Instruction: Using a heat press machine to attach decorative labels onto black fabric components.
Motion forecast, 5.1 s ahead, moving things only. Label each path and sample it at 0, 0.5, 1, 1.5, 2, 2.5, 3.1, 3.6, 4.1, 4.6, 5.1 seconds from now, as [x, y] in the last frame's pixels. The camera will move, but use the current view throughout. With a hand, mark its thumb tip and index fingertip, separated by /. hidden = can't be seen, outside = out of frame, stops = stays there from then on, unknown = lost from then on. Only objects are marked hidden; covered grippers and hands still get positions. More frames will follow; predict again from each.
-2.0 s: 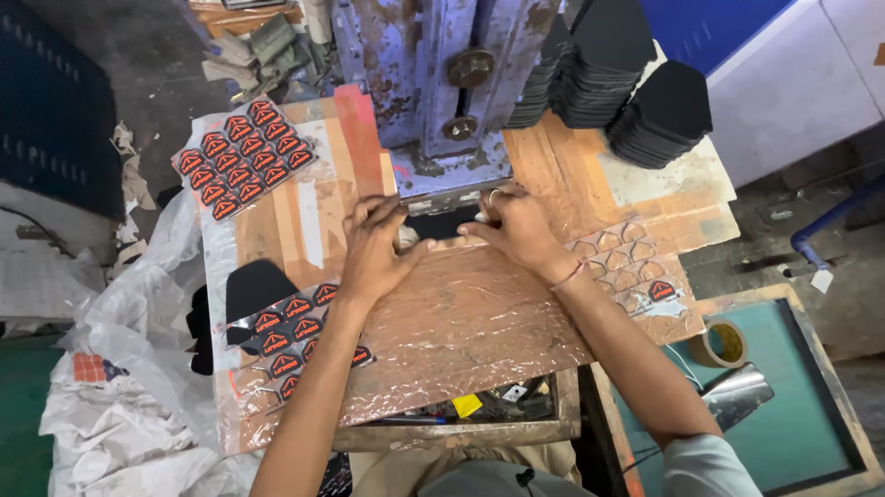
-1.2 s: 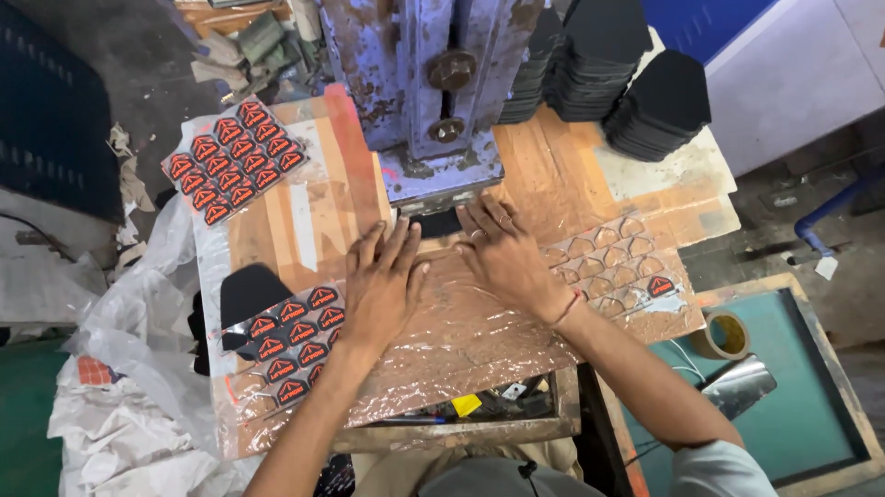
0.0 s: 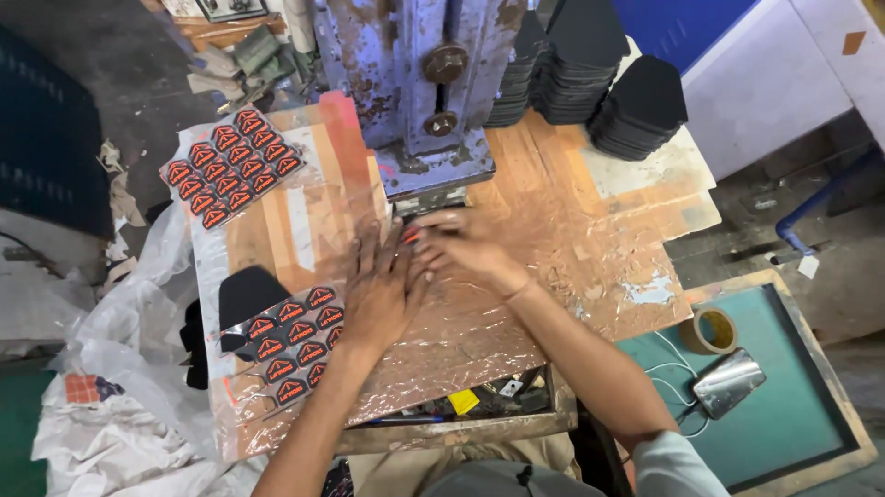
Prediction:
nearly empty clear label sheet: [376, 221] [371, 195] [361, 192] [361, 192] [361, 192] [361, 192] [361, 192] [361, 192] [361, 192] [373, 235] [381, 265]
partly used red label sheet: [286, 345] [286, 345] [286, 345] [286, 345] [286, 345] [286, 345] [406, 375] [402, 437] [536, 259] [572, 264] [594, 265]
black fabric piece: [252, 297] [252, 297] [252, 297] [252, 297] [252, 297] [252, 297] [352, 345] [406, 287] [178, 330] hidden hidden
black fabric piece: [431, 214] [431, 214] [431, 214] [431, 214] [431, 214] [431, 214] [431, 214] [431, 214] [431, 214] [431, 214] [429, 276]
left hand: [425, 275]/[410, 244] [430, 270]/[402, 220] [432, 270]/[409, 228] [431, 270]/[408, 226] [433, 271]/[408, 226] [411, 279]/[387, 232] [369, 359]/[354, 333] [404, 269]/[393, 270] [146, 348]/[112, 351] [405, 237]/[385, 201] [389, 327]/[401, 280]
right hand: [418, 240]/[408, 228] [443, 217]/[449, 210] [443, 230]/[459, 228] [453, 259]/[451, 221] [452, 262]/[452, 222] [464, 266]/[461, 229] [441, 354]/[443, 301] [427, 492]/[427, 483] [579, 239]/[587, 216] [610, 235]/[618, 214] [656, 128]/[661, 109]

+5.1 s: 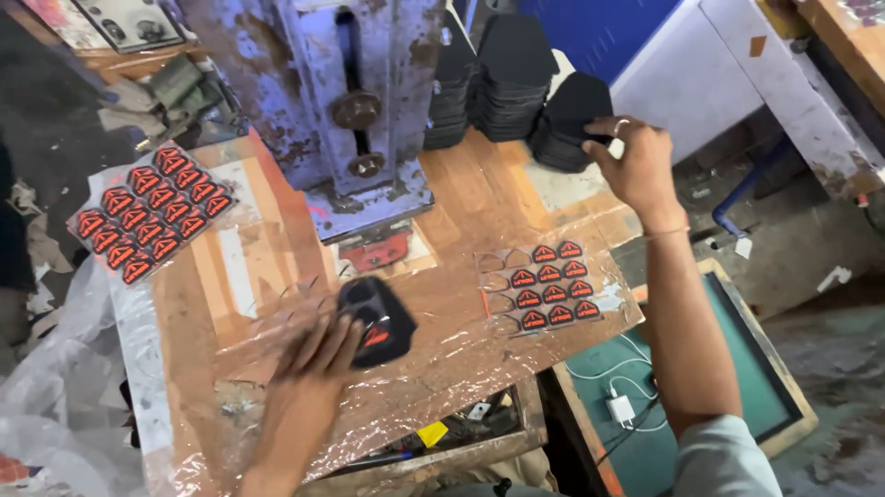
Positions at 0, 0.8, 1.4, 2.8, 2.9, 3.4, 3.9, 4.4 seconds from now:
nearly empty clear label sheet: [325, 315] [181, 374] stops
partly used red label sheet: [539, 287] [539, 287] [539, 287] [539, 287] [548, 283] [492, 300] [401, 257] [396, 260]
black fabric piece: [376, 322] [214, 366] stops
black fabric piece: [578, 106] [378, 328] [389, 290] [383, 251] [373, 258] stops
left hand: [345, 374]/[352, 324] [366, 350]/[341, 312] [363, 288]/[347, 290] [379, 303]/[368, 266] [378, 304]/[365, 264] [377, 309]/[362, 270] [373, 314]/[355, 270] [364, 308]/[353, 271]
right hand: [588, 147]/[590, 129] [425, 344]/[426, 312] [428, 292]/[420, 277] [419, 285]/[419, 252] [486, 289]/[518, 260] [538, 294]/[539, 287] [432, 240]/[432, 215] [428, 245]/[430, 211]

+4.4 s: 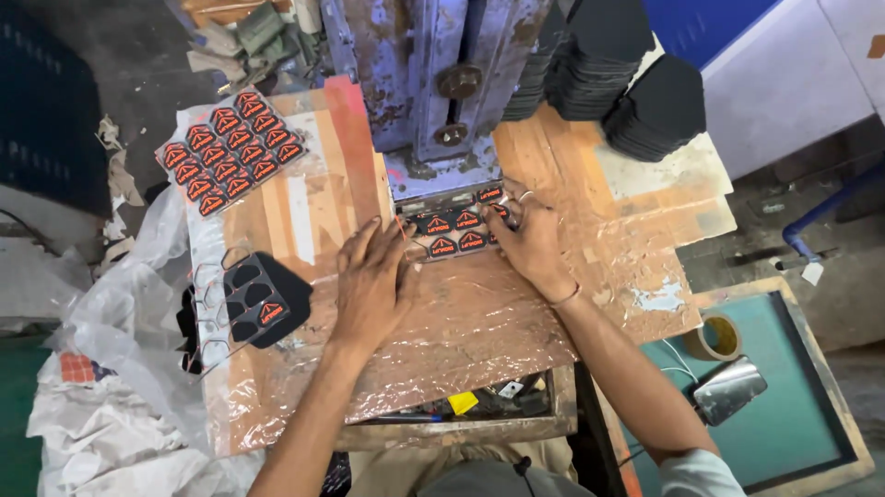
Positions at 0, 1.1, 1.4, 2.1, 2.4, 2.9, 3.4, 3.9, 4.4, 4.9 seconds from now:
nearly empty clear label sheet: [235, 304] [330, 343] [351, 349] hidden hidden hidden hidden hidden hidden hidden
partly used red label sheet: [454, 221] [461, 215] [461, 215] [461, 215] [461, 215] [461, 215] [461, 215] [461, 215] [461, 215] [425, 233]
full red label sheet: [231, 152] [231, 152] [231, 152] [231, 152] [231, 152] [231, 152] [231, 152] [223, 149] [560, 264] [606, 258]
black fabric piece: [268, 300] [352, 327] [377, 320] [358, 308] [209, 333] [231, 277] [198, 254] hidden hidden hidden
black fabric piece: [426, 222] [426, 222] [426, 222] [426, 222] [426, 222] [426, 222] [426, 222] [426, 222] [426, 222] [378, 216]
black fabric piece: hidden hidden hidden hidden hidden hidden hidden hidden [685, 87] [668, 89]
left hand: [413, 264]/[408, 226] [337, 302]/[318, 296] [363, 298]/[350, 296] [414, 338]/[405, 304] [252, 328]/[240, 301] [290, 284]/[286, 261] [234, 256]/[218, 232] [248, 193]/[248, 192] [393, 251]/[394, 222] [397, 226]/[374, 177]
right hand: [486, 210]/[493, 176] [481, 316]/[478, 294] [389, 319]/[384, 294] outside/[388, 490] outside [410, 476]/[385, 463] unknown

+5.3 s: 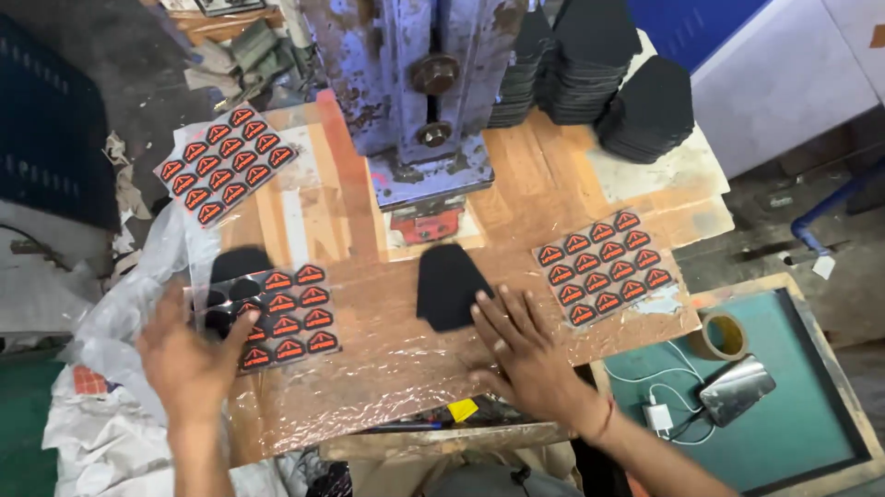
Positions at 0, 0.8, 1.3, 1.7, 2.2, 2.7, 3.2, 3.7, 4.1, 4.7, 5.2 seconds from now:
partly used red label sheet: [267, 320] [259, 325] [259, 325] [259, 325] [259, 325] [259, 325] [259, 325] [372, 378] [417, 312] [553, 266] [556, 267]
full red label sheet: [603, 268] [603, 268] [679, 308] [471, 252] [472, 239] stops
black fabric piece: [242, 280] [232, 282] [232, 282] [232, 282] [232, 282] [232, 282] [232, 282] [317, 359] [387, 279] [372, 277] hidden
black fabric piece: [451, 286] [425, 232] [412, 235] stops
left hand: [260, 310]/[204, 284] [423, 277]/[405, 235] [422, 279]/[406, 236] [412, 278]/[403, 237] [431, 289]/[412, 238] [429, 288]/[411, 239] [349, 288]/[303, 245] [337, 376]/[298, 361] [395, 272]/[405, 274] [416, 331]/[420, 303] [294, 280]/[253, 237]
right hand: [469, 364]/[476, 302] [453, 274]/[453, 226] [699, 305]/[716, 301] [502, 244]/[509, 207] [504, 227]/[515, 193] [503, 226]/[517, 191] [522, 258]/[536, 212] [446, 362]/[448, 305] [450, 289]/[443, 274] [586, 268]/[589, 254] [598, 257]/[603, 241]

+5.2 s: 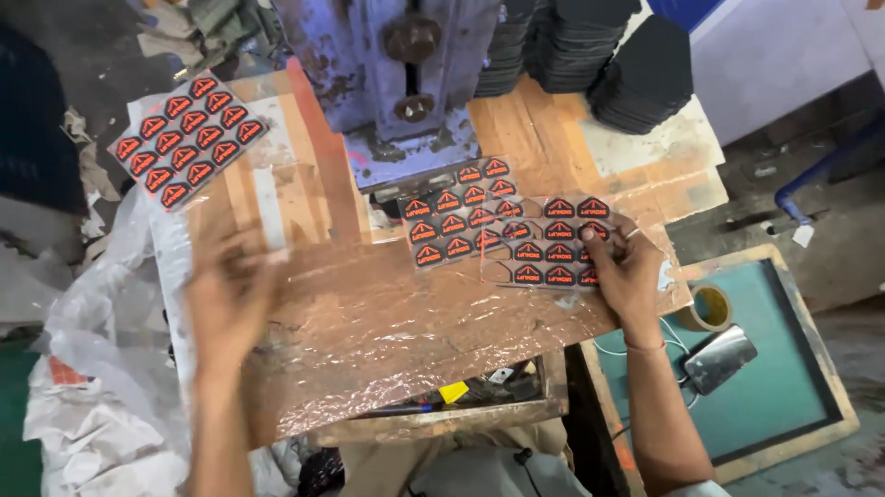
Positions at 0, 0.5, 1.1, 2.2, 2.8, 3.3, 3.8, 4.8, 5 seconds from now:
partly used red label sheet: [546, 244] [597, 245] [597, 245] [597, 245] [501, 235] [434, 191] [432, 199] [437, 187] [437, 187]
full red label sheet: [460, 213] [468, 220] [334, 313] [269, 324] [269, 324] [269, 324] [269, 324] [246, 359] [344, 387]
black fabric piece: [400, 208] [396, 205] [257, 280] [219, 279] [219, 279] [219, 279] [219, 279] [152, 332] [265, 357]
black fabric piece: [653, 59] [653, 71] [483, 247] [402, 201] stops
left hand: [275, 263]/[228, 219] [406, 214]/[390, 184] [279, 316]/[267, 314] [410, 251]/[396, 212] [408, 261]/[395, 218] [405, 256]/[392, 215] [405, 257]/[390, 215] [194, 339]/[162, 333] [283, 368]/[264, 334]
right hand: [590, 233]/[594, 217] [649, 127]/[682, 87] [546, 303]/[543, 276] [481, 253]/[488, 204] [583, 251]/[566, 237] [479, 185]/[475, 162] [476, 187]/[474, 161] [514, 269]/[513, 235] [446, 324]/[447, 265]

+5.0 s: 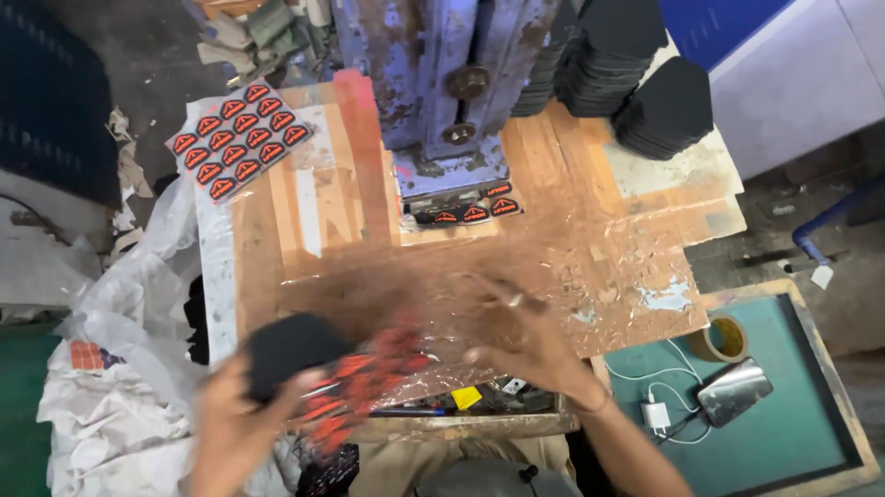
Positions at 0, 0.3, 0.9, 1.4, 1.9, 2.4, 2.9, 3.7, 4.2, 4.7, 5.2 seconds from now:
partly used red label sheet: [467, 207] [467, 207] [467, 207] [467, 207] [467, 195] [277, 283] [260, 282] stops
full red label sheet: [362, 387] [447, 295] [583, 255] [576, 255] [631, 260] [631, 260] [631, 260] [642, 267] [488, 252] [490, 197] [491, 197]
black fabric piece: [293, 352] [391, 255] [283, 287] hidden hidden hidden hidden hidden hidden hidden hidden
black fabric piece: [431, 217] [431, 217] [431, 217] [431, 217] [429, 193] [238, 275] [219, 289] stops
black fabric piece: hidden hidden hidden [691, 79] [691, 90] [483, 255] [443, 203] stops
left hand: [306, 364]/[289, 329] [405, 249]/[402, 246] [273, 288]/[224, 247] [331, 236]/[287, 181] [434, 204]/[405, 150] [266, 300]/[220, 269] [435, 247]/[418, 198] [438, 259]/[420, 213] [433, 257]/[419, 211] [434, 255]/[424, 210] [440, 257]/[428, 209]
right hand: [469, 332]/[474, 274] [473, 276]/[478, 265] [607, 244]/[609, 235] [624, 230]/[635, 212] [685, 132]/[721, 92] [540, 327]/[549, 301] [464, 260]/[464, 198] [650, 273]/[683, 273] [533, 248]/[531, 227] [519, 192]/[525, 177] [520, 190]/[525, 174]

